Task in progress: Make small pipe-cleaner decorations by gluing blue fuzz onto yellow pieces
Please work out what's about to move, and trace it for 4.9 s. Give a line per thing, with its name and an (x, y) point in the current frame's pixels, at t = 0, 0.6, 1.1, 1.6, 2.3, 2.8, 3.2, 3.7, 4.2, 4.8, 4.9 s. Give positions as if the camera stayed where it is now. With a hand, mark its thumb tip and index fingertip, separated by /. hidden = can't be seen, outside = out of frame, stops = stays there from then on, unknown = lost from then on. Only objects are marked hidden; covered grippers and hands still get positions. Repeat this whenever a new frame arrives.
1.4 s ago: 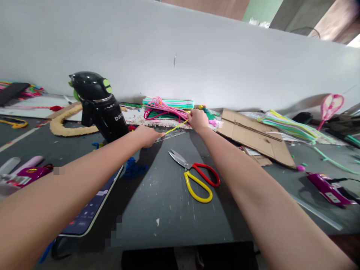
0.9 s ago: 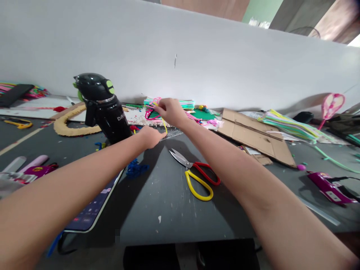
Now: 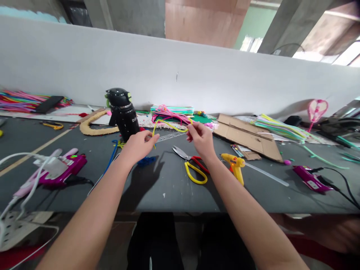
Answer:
yellow pipe cleaner: (168, 124) (173, 221) outside outside outside outside outside outside outside outside outside
left hand: (161, 136)/(155, 140) (151, 233)/(162, 220) outside outside outside outside outside outside/(188, 266) (174, 258)/(172, 228) outside/(207, 258) outside/(210, 263)
right hand: (188, 124)/(188, 129) (234, 225)/(224, 218) outside/(192, 255) outside outside outside outside outside outside outside/(219, 229) outside/(216, 230)

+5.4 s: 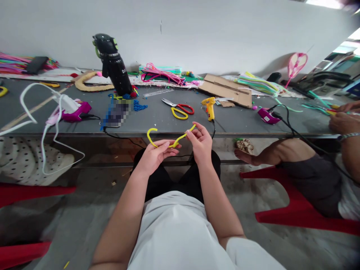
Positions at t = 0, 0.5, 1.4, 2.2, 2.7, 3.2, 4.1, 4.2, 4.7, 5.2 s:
left hand: (171, 144)/(177, 142) (173, 142)/(172, 138) (170, 140)/(170, 139) (171, 144)/(174, 143) (162, 146)/(162, 142) (174, 153)/(173, 146) (172, 146)/(173, 145) (170, 143)/(172, 146) (168, 142)/(166, 142) (157, 138)/(154, 132)
right hand: (188, 131)/(193, 123) (186, 130)/(190, 122) (174, 139)/(172, 139) (176, 138)/(173, 139) (174, 143)/(171, 142) (172, 145)/(170, 142) (171, 146)/(170, 143) (170, 146)/(169, 144) (171, 144)/(167, 142) (169, 144)/(167, 144)

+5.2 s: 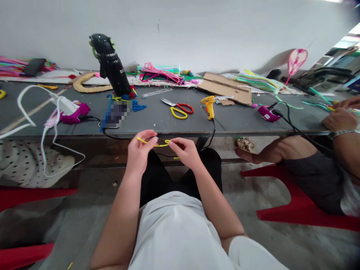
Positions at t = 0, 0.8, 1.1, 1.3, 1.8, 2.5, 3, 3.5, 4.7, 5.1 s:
yellow pipe cleaner: (165, 143) (169, 152) (169, 151) (169, 151) (167, 138) (172, 144) (167, 146) (165, 142) (164, 143) (164, 146)
left hand: (157, 138)/(153, 132) (168, 152)/(169, 154) (164, 151)/(169, 154) (161, 151)/(167, 152) (165, 142)/(166, 142) (169, 153)/(172, 152) (169, 150)/(171, 150) (166, 144)/(167, 143) (165, 143)/(164, 142) (165, 147)/(166, 147)
right hand: (169, 144)/(167, 144) (171, 149)/(170, 155) (171, 148)/(170, 154) (170, 148)/(168, 150) (170, 142)/(168, 141) (172, 146)/(174, 149) (173, 146)/(168, 149) (171, 145)/(166, 143) (168, 145)/(168, 147) (169, 147)/(168, 150)

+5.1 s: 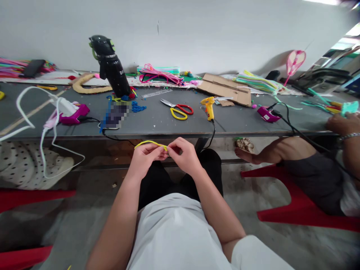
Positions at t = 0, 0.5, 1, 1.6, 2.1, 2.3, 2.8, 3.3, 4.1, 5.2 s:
yellow pipe cleaner: (164, 147) (162, 147) (162, 144) (158, 143) (159, 145) (157, 143) (162, 144) (163, 153) (162, 151) (172, 136)
left hand: (165, 148)/(166, 148) (165, 148)/(164, 148) (165, 146)/(164, 144) (163, 145)/(159, 142) (161, 145)/(156, 139) (161, 144)/(156, 140) (154, 144)/(158, 149) (163, 154)/(163, 157) (162, 151)/(163, 155) (167, 151)/(169, 144)
right hand: (169, 148)/(168, 152) (168, 148)/(167, 150) (165, 146)/(166, 149) (165, 147)/(164, 149) (164, 145)/(163, 150) (163, 146)/(162, 150) (166, 145)/(166, 149) (165, 153)/(165, 155) (165, 149)/(165, 155) (178, 138)/(175, 144)

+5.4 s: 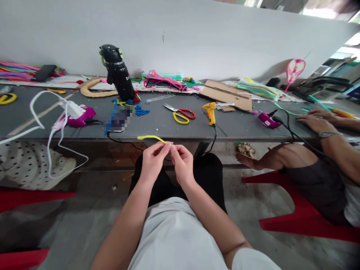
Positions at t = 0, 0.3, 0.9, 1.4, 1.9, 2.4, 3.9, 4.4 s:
yellow pipe cleaner: (163, 142) (160, 140) (163, 142) (158, 141) (162, 143) (163, 135) (179, 145) (173, 149)
left hand: (170, 145)/(172, 144) (166, 143)/(167, 146) (164, 137)/(165, 139) (158, 131)/(158, 132) (164, 138)/(163, 141) (170, 138)/(171, 140) (172, 147)/(169, 145) (171, 151)/(171, 156)
right hand: (174, 146)/(170, 149) (166, 153)/(162, 157) (164, 152)/(166, 164) (160, 158)/(158, 166) (176, 151)/(167, 147) (167, 148)/(165, 152) (174, 150)/(171, 149) (175, 150)/(172, 148)

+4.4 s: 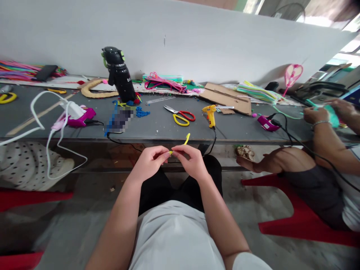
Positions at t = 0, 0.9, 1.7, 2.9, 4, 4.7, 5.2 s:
yellow pipe cleaner: (173, 151) (166, 155) (170, 160) (168, 158) (166, 153) (169, 161) (164, 151)
left hand: (172, 153)/(171, 158) (165, 157)/(164, 161) (170, 162)/(168, 169) (159, 150)/(165, 147) (166, 153)/(165, 158) (169, 163)/(168, 170) (163, 149)/(163, 155)
right hand: (175, 153)/(172, 150) (174, 152)/(169, 154) (174, 157)/(174, 160) (166, 147)/(168, 156) (169, 157)/(171, 158) (174, 159)/(174, 161) (168, 157)/(165, 160)

